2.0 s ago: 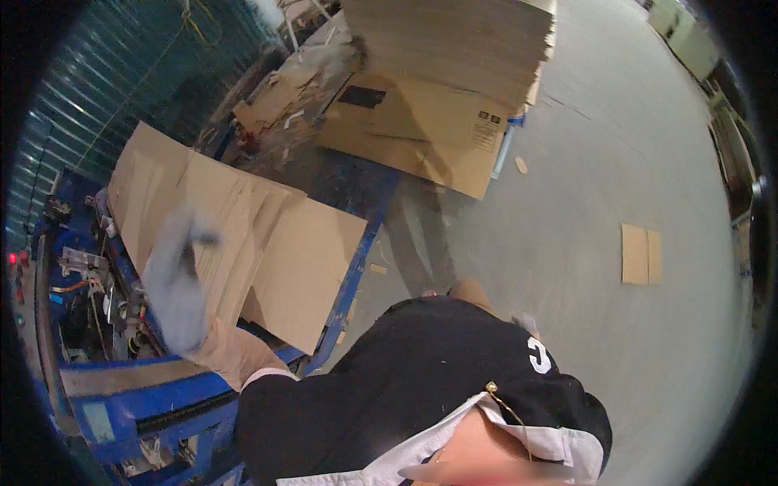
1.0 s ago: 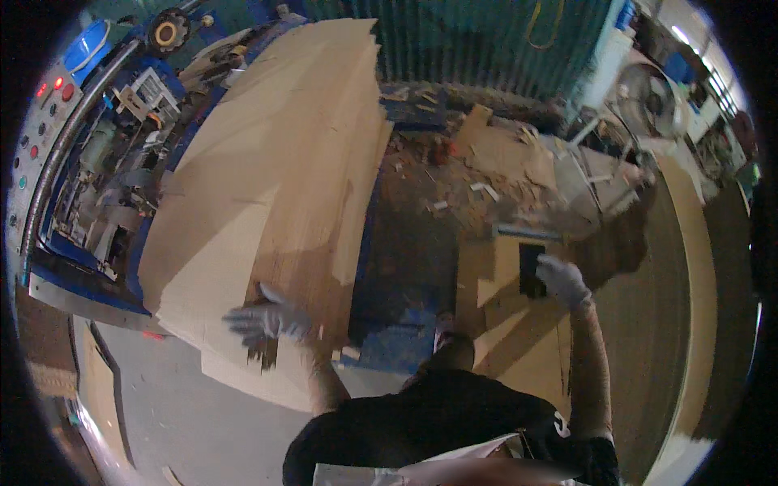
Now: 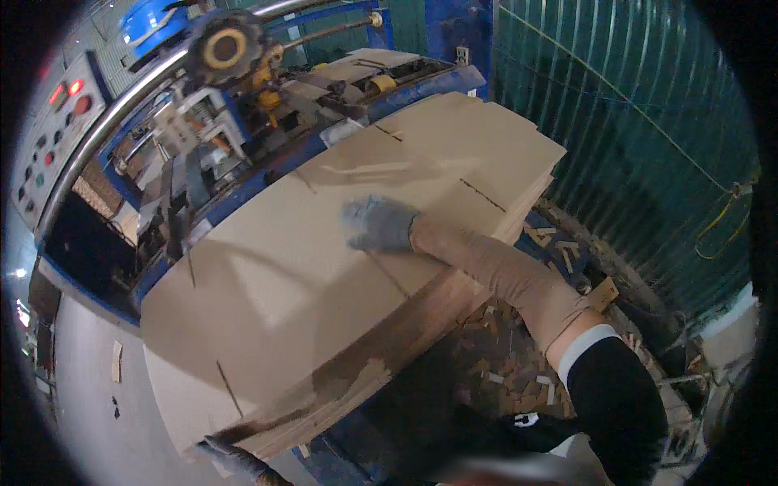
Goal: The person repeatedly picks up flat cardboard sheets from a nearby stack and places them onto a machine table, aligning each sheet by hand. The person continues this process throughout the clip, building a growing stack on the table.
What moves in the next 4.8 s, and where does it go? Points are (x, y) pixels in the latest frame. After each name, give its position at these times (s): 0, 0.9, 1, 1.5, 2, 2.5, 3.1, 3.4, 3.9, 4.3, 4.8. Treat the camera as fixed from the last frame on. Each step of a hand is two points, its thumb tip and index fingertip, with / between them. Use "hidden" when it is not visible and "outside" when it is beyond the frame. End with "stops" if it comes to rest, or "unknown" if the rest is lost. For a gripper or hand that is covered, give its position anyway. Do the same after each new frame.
slotted brown cardboard sheet: (334, 249) (384, 190) (385, 190) (367, 193) (329, 198) (295, 256) (296, 239) (282, 220) (280, 181) (271, 162) (271, 162)
slotted brown cardboard sheet: hidden hidden hidden hidden hidden (455, 144) (455, 144) (455, 144) (455, 144) (455, 144) (345, 195)
left hand: (204, 438)/(191, 439) (198, 438)/(196, 445) (199, 437)/(196, 446) (164, 449)/(171, 451) (137, 413)/(128, 402) (228, 414)/(215, 397) (271, 383)/(274, 354) (254, 369)/(250, 335) (217, 272)/(205, 247) (170, 357)/(152, 361) (184, 451)/(176, 444)
right hand: (355, 244)/(347, 217) (462, 109)/(468, 109) (465, 108)/(471, 110) (560, 186)/(559, 167) (538, 115)/(540, 111) (451, 294)/(437, 281) (422, 295)/(399, 257) (400, 276)/(379, 236) (330, 213)/(326, 189) (475, 162)/(481, 161) (556, 111)/(558, 103)

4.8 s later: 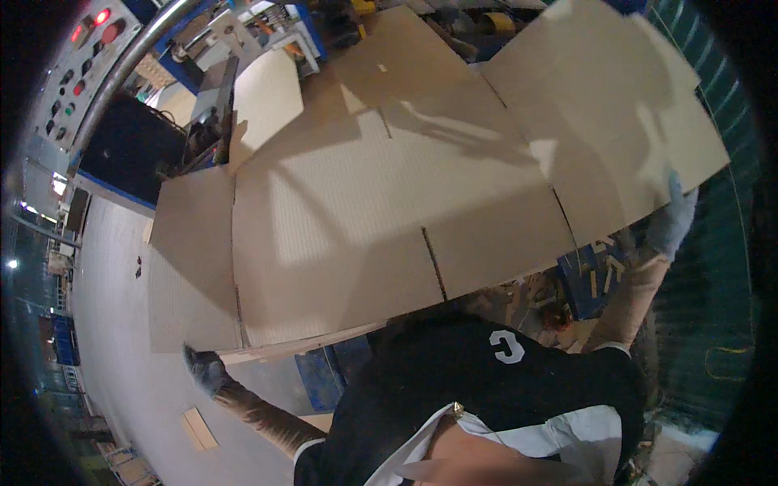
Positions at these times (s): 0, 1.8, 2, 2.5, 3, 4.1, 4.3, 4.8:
slotted brown cardboard sheet: (419, 200) (332, 48) (332, 48) hidden hidden hidden hidden hidden
slotted brown cardboard sheet: hidden (396, 186) (404, 182) (399, 199) (364, 199) (364, 192) (358, 166) (342, 102)
left hand: (198, 345)/(192, 336) (204, 242)/(180, 252) (194, 324)/(193, 330) (175, 340)/(174, 329) (149, 323)/(139, 316) (310, 303)/(318, 278) (300, 270)/(305, 246) (284, 166)/(275, 139)
right hand: (674, 176)/(679, 164) (510, 137)/(527, 117) (619, 177)/(622, 173) (617, 183)/(620, 164) (649, 156)/(655, 158) (475, 265)/(465, 236) (471, 223)/(468, 173) (431, 128)/(431, 105)

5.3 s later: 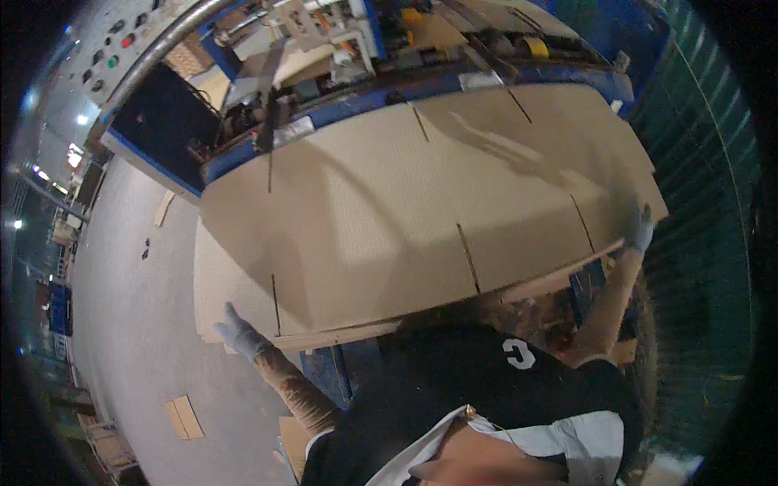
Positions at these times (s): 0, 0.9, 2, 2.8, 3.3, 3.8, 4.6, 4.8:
slotted brown cardboard sheet: (425, 200) (417, 211) (364, 61) hidden hidden hidden hidden hidden
slotted brown cardboard sheet: hidden (594, 166) (443, 185) (428, 220) (408, 202) (395, 105) hidden hidden
slotted brown cardboard sheet: hidden hidden hidden hidden (597, 166) (597, 166) (468, 158) (462, 164)
left hand: (223, 305)/(215, 323) (311, 318)/(316, 293) (213, 304)/(202, 326) (233, 319)/(224, 308) (312, 305)/(324, 279) (287, 181)/(284, 151) (210, 321)/(204, 330) (191, 338)/(192, 335)
right hand: (631, 198)/(640, 196) (526, 286)/(513, 270) (633, 192)/(643, 189) (622, 238)/(631, 218) (512, 276)/(504, 248) (461, 153)/(462, 123) (658, 179)/(671, 191) (654, 230)/(668, 221)

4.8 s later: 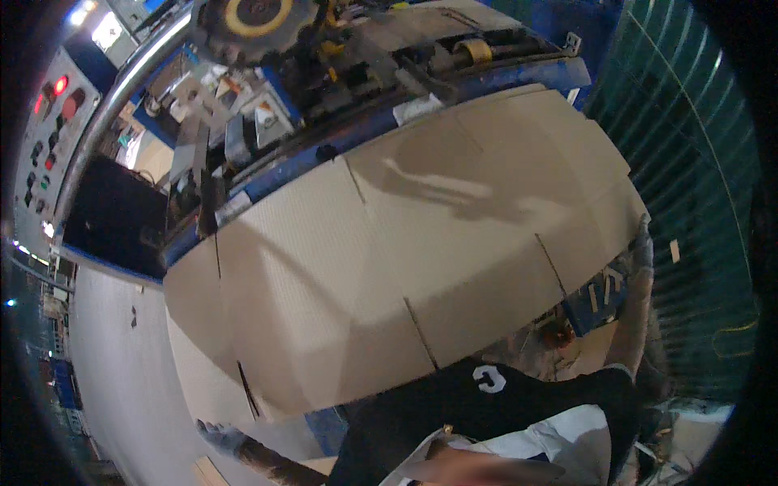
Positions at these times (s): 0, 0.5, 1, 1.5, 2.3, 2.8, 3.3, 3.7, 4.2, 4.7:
slotted brown cardboard sheet: (395, 249) (333, 371) (331, 323) (299, 217) (203, 141) hidden hidden hidden hidden hidden
slotted brown cardboard sheet: hidden hidden (558, 207) (558, 207) (320, 291) (298, 308) (320, 353) (341, 315) (304, 182) (209, 146)
slotted brown cardboard sheet: hidden hidden hidden hidden hidden hidden (200, 354) (200, 354) (200, 354) (302, 313)
left hand: (193, 423)/(194, 417) (196, 400)/(189, 389) (296, 387)/(304, 364) (263, 303)/(259, 278) (218, 383)/(215, 399) (156, 385)/(155, 373) (282, 396)/(272, 378) (299, 376)/(303, 352) (260, 252)/(246, 228) (220, 380)/(211, 401)
right hand: (632, 223)/(646, 209) (651, 251)/(661, 224) (473, 345)/(455, 333) (434, 251)/(426, 202) (590, 201)/(596, 190) (631, 167)/(620, 157) (516, 343)/(507, 330) (487, 320)/(478, 291) (420, 198)/(414, 162) (588, 201)/(598, 186)

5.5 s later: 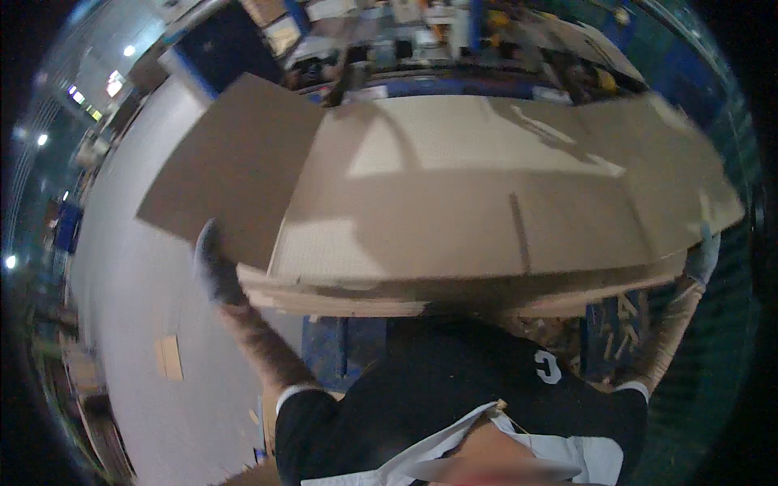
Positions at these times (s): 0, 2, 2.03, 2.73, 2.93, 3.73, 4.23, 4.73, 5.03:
slotted brown cardboard sheet: hidden (504, 181) (507, 181) (490, 190) (488, 176) (447, 77) (370, 25) hidden hidden
slotted brown cardboard sheet: hidden hidden hidden (645, 201) (645, 201) (645, 201) (421, 184) (428, 181) (480, 193)
left hand: (214, 236)/(211, 223) (218, 246)/(206, 258) (210, 250)/(200, 259) (343, 280)/(357, 258) (349, 271)/(367, 243) (344, 158)/(323, 135) (252, 238)/(226, 254) (197, 212)/(195, 198) (252, 268)/(245, 251)
right hand: (705, 221)/(705, 211) (669, 251)/(677, 247) (672, 250)/(678, 246) (557, 297)/(545, 279) (552, 283)/(546, 257) (568, 170)/(574, 143) (656, 236)/(664, 231) (685, 229)/(682, 227) (674, 274)/(684, 265)

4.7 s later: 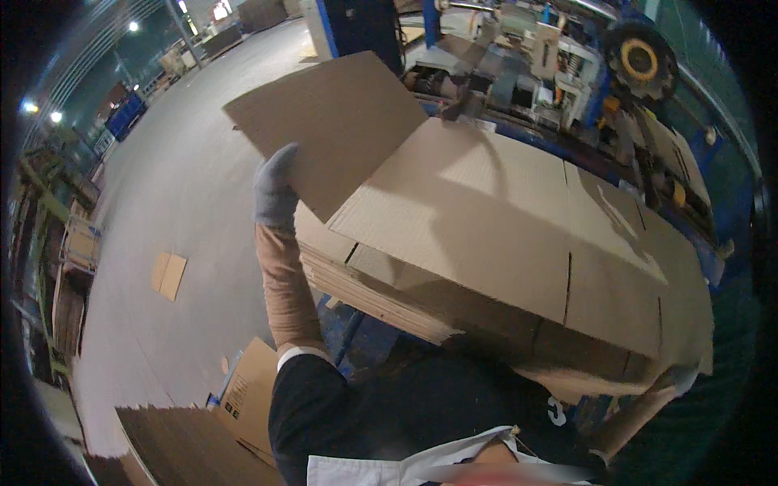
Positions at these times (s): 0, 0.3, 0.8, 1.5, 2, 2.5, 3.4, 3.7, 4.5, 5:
slotted brown cardboard sheet: (517, 225) (570, 251) (568, 246) (561, 147) (515, 66) hidden hidden hidden hidden hidden
slotted brown cardboard sheet: hidden hidden (671, 312) (671, 312) (506, 226) (504, 228) (568, 252) (570, 257) (561, 149) (514, 67)
left hand: (288, 157)/(291, 143) (322, 232)/(320, 213) (423, 279)/(453, 262) (481, 158)/(486, 126) (328, 215)/(295, 219) (304, 183)/(278, 178) (378, 259)/(384, 235) (416, 278)/(444, 263) (471, 151)/(472, 126) (325, 214)/(290, 225)
right hand: (695, 353)/(693, 350) (673, 387)/(683, 382) (578, 360)/(584, 338) (611, 235)/(621, 219) (656, 362)/(670, 357) (678, 363)/(681, 357) (586, 379)/(597, 358) (552, 368)/(569, 338) (603, 231)/(611, 212) (662, 364)/(668, 361)

